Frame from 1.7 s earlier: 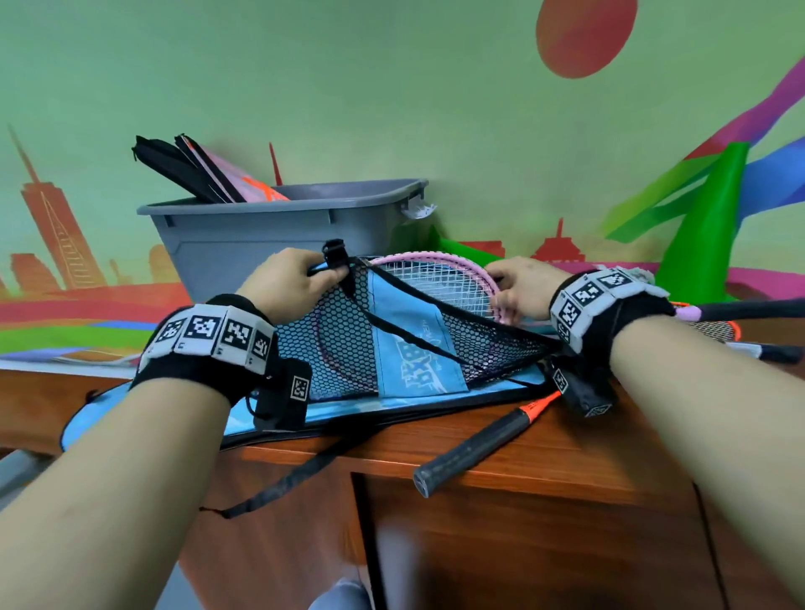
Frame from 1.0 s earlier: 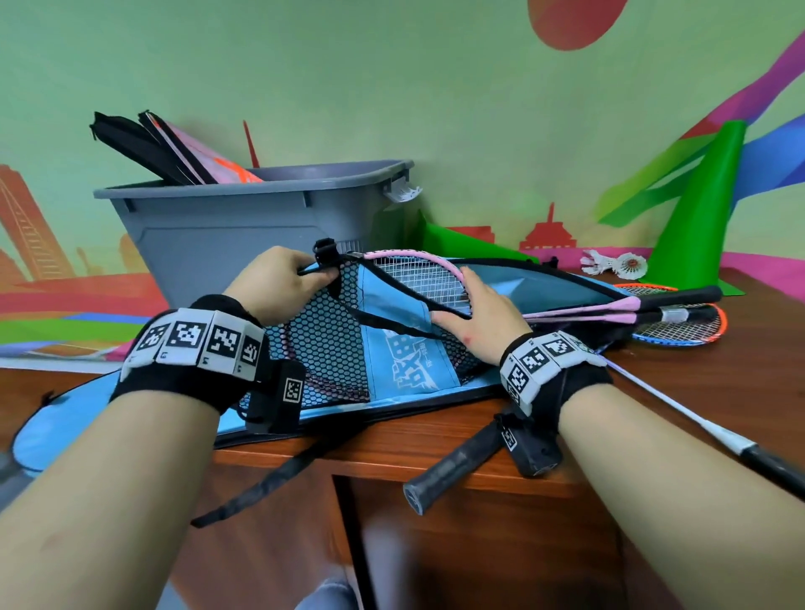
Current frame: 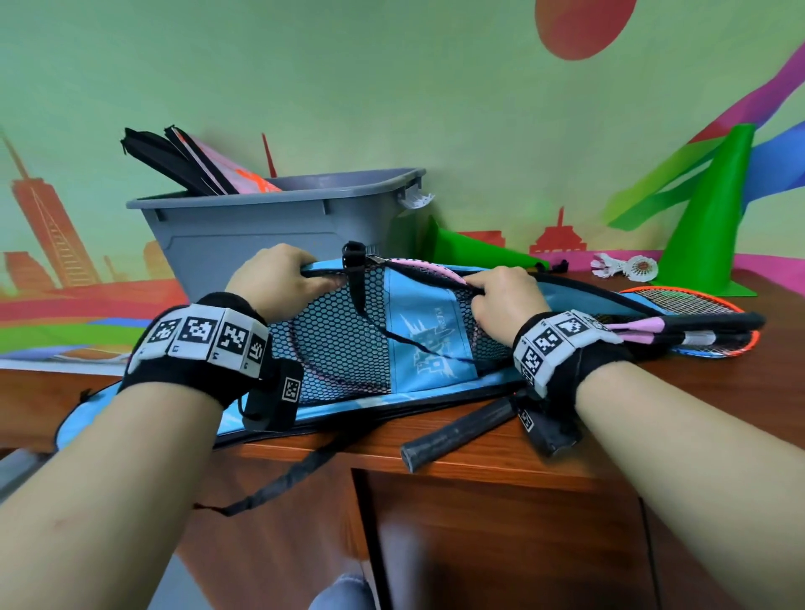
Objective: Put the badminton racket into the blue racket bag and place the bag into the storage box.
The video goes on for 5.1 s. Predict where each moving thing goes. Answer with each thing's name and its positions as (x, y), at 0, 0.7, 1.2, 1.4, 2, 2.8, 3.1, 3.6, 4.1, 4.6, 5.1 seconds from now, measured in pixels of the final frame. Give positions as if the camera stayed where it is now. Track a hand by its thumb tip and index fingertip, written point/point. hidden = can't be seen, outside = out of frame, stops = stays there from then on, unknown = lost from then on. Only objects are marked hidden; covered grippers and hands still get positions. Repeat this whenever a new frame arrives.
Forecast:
blue racket bag with black mesh and black trim: (425, 327) (422, 337) (418, 343) (420, 343) (416, 342) (413, 342) (414, 342) (448, 333) (471, 340) (476, 335) (451, 320)
pair of pink badminton rackets: (465, 308) (467, 322) (595, 333) (593, 332) (606, 334) (597, 328) (598, 325) (507, 326) (507, 361) (526, 349) (553, 354)
left hand: (345, 277)/(312, 294) (348, 284)/(293, 298) (329, 300)/(306, 305) (336, 298)/(319, 293) (353, 281)/(341, 293) (353, 280)/(338, 292) (355, 265)/(324, 291) (344, 259)/(320, 278) (471, 276)/(451, 290) (472, 276)/(467, 276) (555, 305)/(534, 307)
right hand: (483, 297)/(453, 290) (436, 282)/(432, 291) (409, 281)/(418, 306) (396, 276)/(391, 280) (385, 266)/(371, 266) (391, 259)/(384, 274) (425, 264)/(411, 266) (519, 246)/(518, 255) (531, 263)/(527, 271) (624, 311)/(620, 319) (646, 334)/(636, 345)

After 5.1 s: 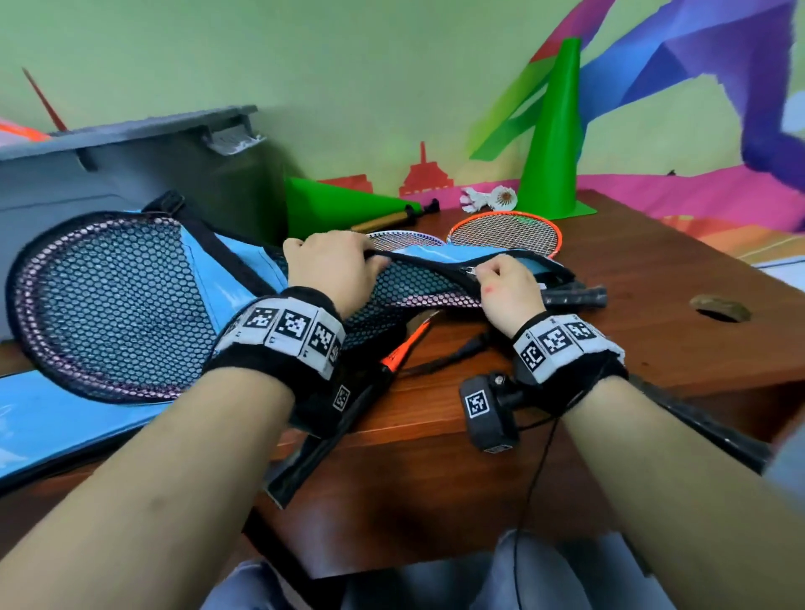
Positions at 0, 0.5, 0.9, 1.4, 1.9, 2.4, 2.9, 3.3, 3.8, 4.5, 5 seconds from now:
blue racket bag with black mesh and black trim: (277, 283) (322, 271) (268, 287) (329, 284) (219, 307) (204, 329) (228, 333) (222, 322) (274, 388) (203, 388) (211, 366)
pair of pink badminton rackets: (396, 302) (379, 259) (157, 319) (384, 275) (367, 308) (362, 331) (377, 337) (368, 324) (339, 307) (248, 344) (235, 326)
left hand: (386, 249)/(371, 254) (345, 198)/(324, 204) (448, 257)/(435, 244) (384, 215)/(362, 236) (374, 230)/(359, 245) (375, 250)/(370, 252) (423, 243)/(413, 249) (402, 226)/(394, 230) (364, 150)/(360, 166) (161, 194)/(171, 192) (217, 337)/(205, 334)
right hand: (482, 266)/(476, 278) (510, 220)/(506, 229) (475, 246)/(472, 252) (548, 227)/(540, 240) (495, 249)/(503, 229) (449, 244)/(466, 244) (498, 218)/(490, 230) (525, 241)/(515, 272) (404, 245)/(390, 263) (249, 230)/(305, 248) (213, 160)/(283, 201)

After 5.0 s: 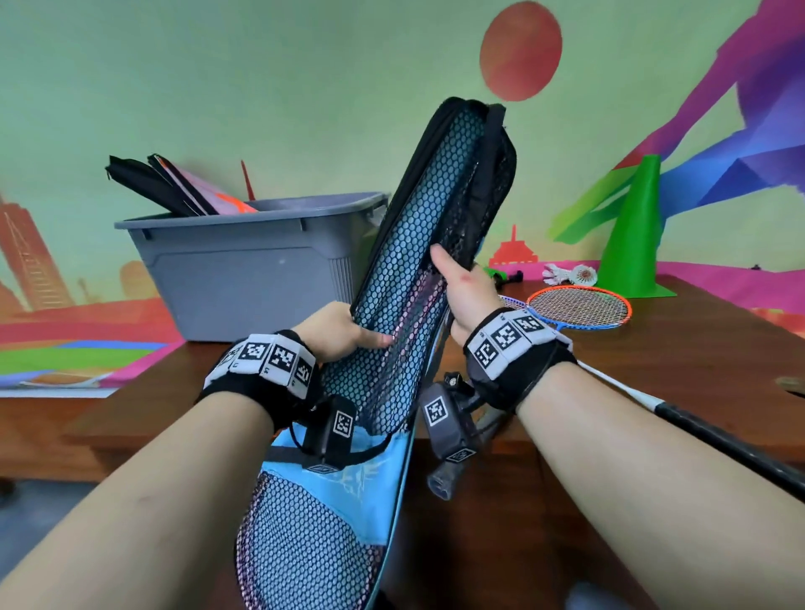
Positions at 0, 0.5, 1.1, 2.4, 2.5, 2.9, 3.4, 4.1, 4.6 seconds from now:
blue racket bag with black mesh and black trim: (384, 365) (346, 288) (294, 208) (294, 161) (287, 139) (213, 69) (197, 132) (230, 205) (241, 210)
pair of pink badminton rackets: (402, 340) (359, 256) (275, 171) (275, 137) (266, 119) (182, 43) (182, 116) (212, 185) (219, 190)
left hand: (393, 345)/(378, 344) (343, 238)/(338, 242) (272, 182)/(269, 187) unknown
right hand: (426, 235)/(437, 261) (367, 314)/(369, 309) (311, 182)/(335, 179) (423, 169)/(429, 193) (413, 152)/(421, 177) (322, 103)/(347, 102) (286, 149)/(308, 158) (287, 178)/(308, 191) (278, 180)/(297, 193)

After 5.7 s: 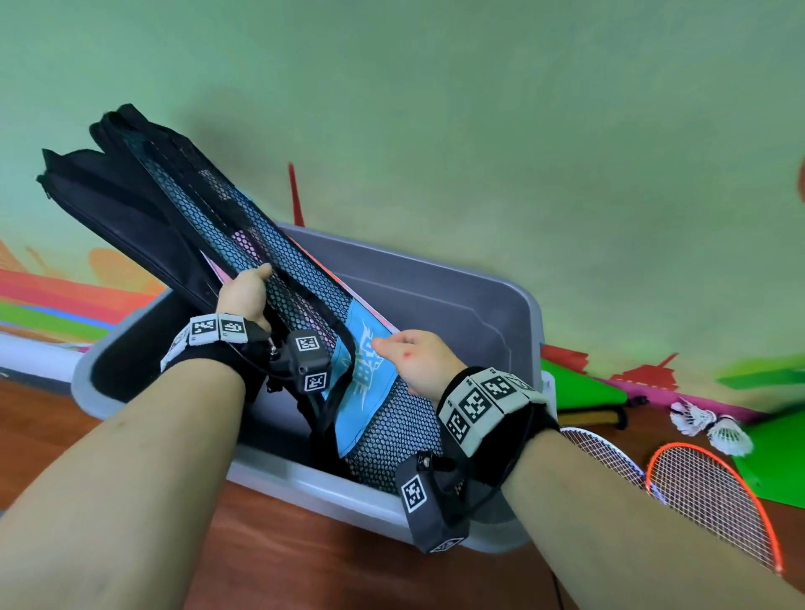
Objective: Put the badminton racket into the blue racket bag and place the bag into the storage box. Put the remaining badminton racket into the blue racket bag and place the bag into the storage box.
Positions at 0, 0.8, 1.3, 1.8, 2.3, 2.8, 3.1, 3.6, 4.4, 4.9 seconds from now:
blue racket bag with black mesh and black trim: (302, 308) (229, 328) (266, 307) (275, 313) (236, 309) stops
pair of pink badminton rackets: (267, 267) (211, 287) (233, 286) (252, 285) (243, 282) (243, 282) hidden hidden hidden hidden
left hand: (279, 294)/(252, 280) (180, 291)/(185, 317) (229, 286)/(237, 290) (246, 321)/(245, 330) (264, 349)/(268, 349) (380, 502)/(394, 496) outside outside outside outside
right hand: (374, 337)/(380, 349) (304, 365)/(327, 375) (322, 356)/(346, 351) (335, 361)/(355, 351) (315, 369)/(305, 387) (402, 557)/(399, 579) outside outside outside outside

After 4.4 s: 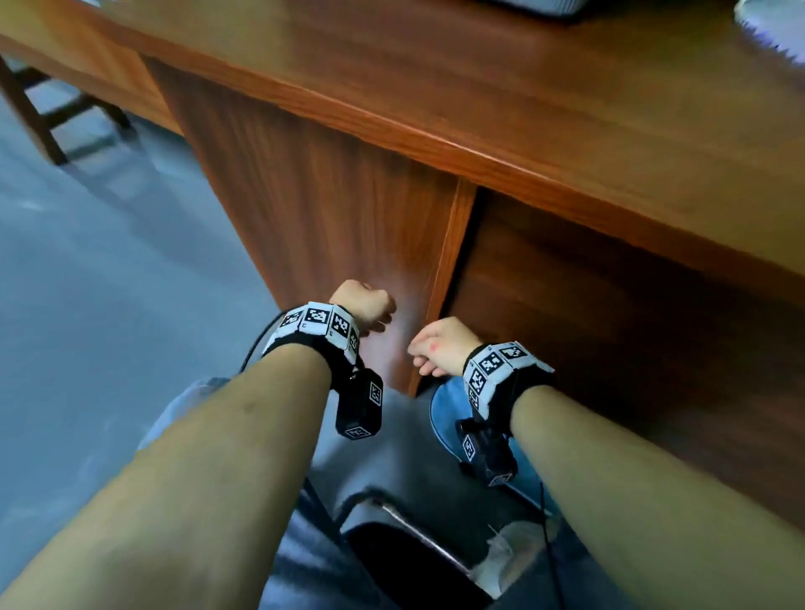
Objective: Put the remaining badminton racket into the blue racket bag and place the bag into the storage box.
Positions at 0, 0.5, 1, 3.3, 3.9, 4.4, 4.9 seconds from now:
light blue racket bag with blue trim: (459, 421) (459, 421) (489, 454) (398, 414) (319, 219) outside hidden
left hand: (393, 307)/(398, 313) (341, 368)/(345, 372) (346, 405)/(345, 400) (355, 354)/(344, 352) (110, 48)/(148, 26) unknown
right hand: (417, 349)/(409, 356) (425, 396)/(423, 400) (427, 412)/(426, 416) (402, 394)/(394, 391) (335, 154)/(426, 82) unknown

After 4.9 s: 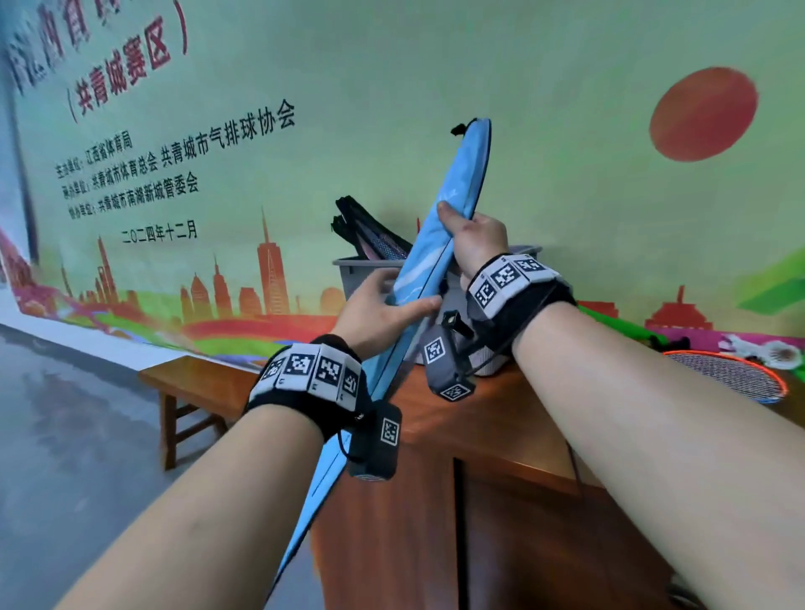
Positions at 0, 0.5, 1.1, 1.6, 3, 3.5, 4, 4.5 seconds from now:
light blue racket bag with blue trim: (400, 321) (451, 304) (466, 224) (434, 279) (446, 385) (488, 397) stops
orange and blue badminton racket: (736, 377) (736, 377) (736, 377) (736, 377) (736, 377) (736, 377) (776, 407) outside
purple and white badminton racket: (684, 396) (684, 396) (684, 396) (684, 396) (684, 396) (684, 396) (751, 423) (776, 312)
left hand: (438, 296)/(407, 272) (449, 307)/(440, 291) (426, 198)/(436, 205) (394, 260)/(407, 260) (569, 389)/(561, 398) (716, 444)/(707, 452) (719, 427)/(711, 433) (696, 352)/(660, 356)
right hand: (429, 204)/(433, 230) (534, 190)/(524, 214) (511, 262)/(520, 273) (472, 280)/(474, 293) (639, 392)/(647, 401) (758, 484)/(803, 488) outside outside

